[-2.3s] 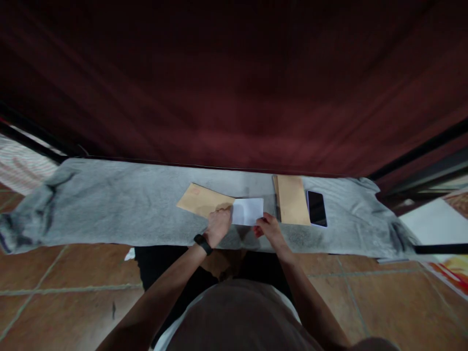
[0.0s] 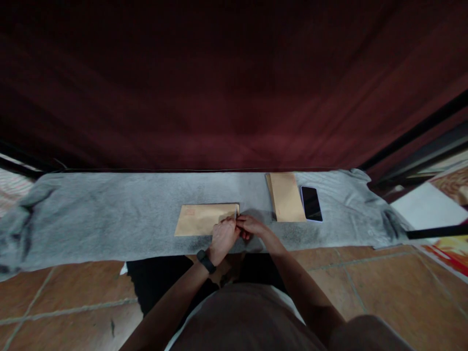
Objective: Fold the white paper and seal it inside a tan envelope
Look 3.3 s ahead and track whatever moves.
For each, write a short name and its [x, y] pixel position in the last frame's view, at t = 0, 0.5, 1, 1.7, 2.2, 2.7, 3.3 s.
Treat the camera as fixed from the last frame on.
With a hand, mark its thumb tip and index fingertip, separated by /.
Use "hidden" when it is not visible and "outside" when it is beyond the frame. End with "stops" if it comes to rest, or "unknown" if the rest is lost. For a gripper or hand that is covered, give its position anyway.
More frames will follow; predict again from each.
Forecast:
tan envelope: [207, 219] [207, 219] [207, 220] [236, 204] stops
left hand: [235, 227]/[235, 226] [232, 228]/[235, 222] [235, 236]/[235, 223] [237, 236]/[243, 228] [230, 229]/[234, 227] [232, 224]/[237, 218] [240, 192]/[243, 183]
right hand: [233, 225]/[233, 229] [235, 225]/[234, 231] [239, 212]/[239, 218] [252, 225]/[250, 232] [248, 229]/[240, 221] [237, 240]/[234, 222] [236, 238]/[234, 219]

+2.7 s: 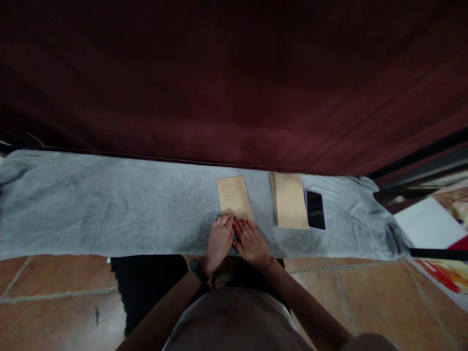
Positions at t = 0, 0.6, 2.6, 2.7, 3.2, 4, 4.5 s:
tan envelope: [235, 202] [235, 205] [232, 210] [232, 210] [230, 208] [224, 203] [223, 207]
left hand: [230, 226]/[236, 219] [241, 191]/[244, 181] [242, 223]/[244, 210] [239, 225]/[241, 213] [224, 219]/[221, 211] [230, 229]/[229, 227] [218, 226]/[214, 218]

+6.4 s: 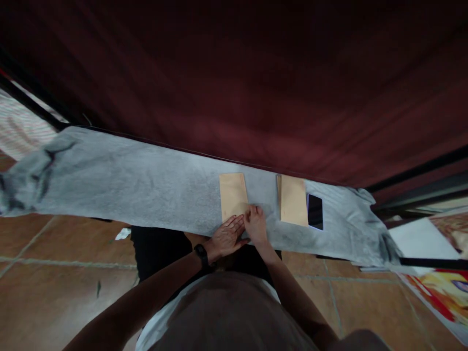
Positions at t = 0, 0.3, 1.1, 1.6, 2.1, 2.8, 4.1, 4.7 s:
tan envelope: [234, 200] [234, 199] [234, 200] [233, 198] [234, 197] [233, 198] [272, 183] [292, 197]
left hand: [247, 242]/[248, 224] [246, 245]/[245, 229] [245, 247]/[249, 225] [242, 245]/[246, 230] [240, 213]/[245, 204] [242, 194]/[246, 182] [237, 227]/[238, 210] [237, 229]/[239, 213]
right hand: [247, 215]/[245, 209] [233, 219]/[228, 211] [233, 190]/[235, 179] [239, 221]/[234, 209] [238, 232]/[238, 217] [238, 230]/[238, 214] [282, 205]/[287, 200] [304, 216]/[305, 213]

